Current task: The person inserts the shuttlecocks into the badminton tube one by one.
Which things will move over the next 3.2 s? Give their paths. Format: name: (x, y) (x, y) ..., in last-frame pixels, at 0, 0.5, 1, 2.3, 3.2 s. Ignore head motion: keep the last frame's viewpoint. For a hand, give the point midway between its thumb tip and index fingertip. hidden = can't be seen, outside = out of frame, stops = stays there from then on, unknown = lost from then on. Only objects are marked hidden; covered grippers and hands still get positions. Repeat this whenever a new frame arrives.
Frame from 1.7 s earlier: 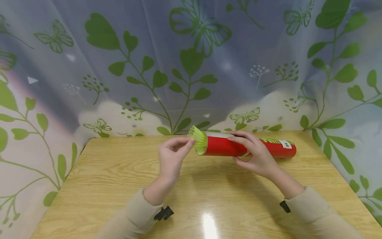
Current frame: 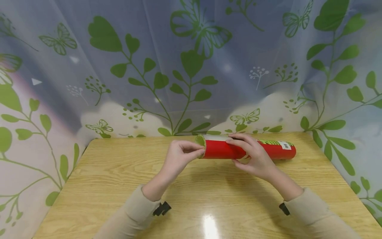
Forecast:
left hand: (204, 149) (204, 149) (204, 150) (180, 149) unknown
right hand: (228, 148) (229, 148) (228, 149) (220, 150) unknown

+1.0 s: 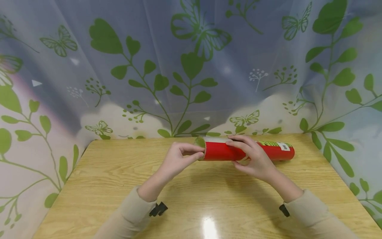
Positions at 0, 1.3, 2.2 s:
left hand: (204, 152) (180, 150) unknown
right hand: (228, 150) (219, 151) unknown

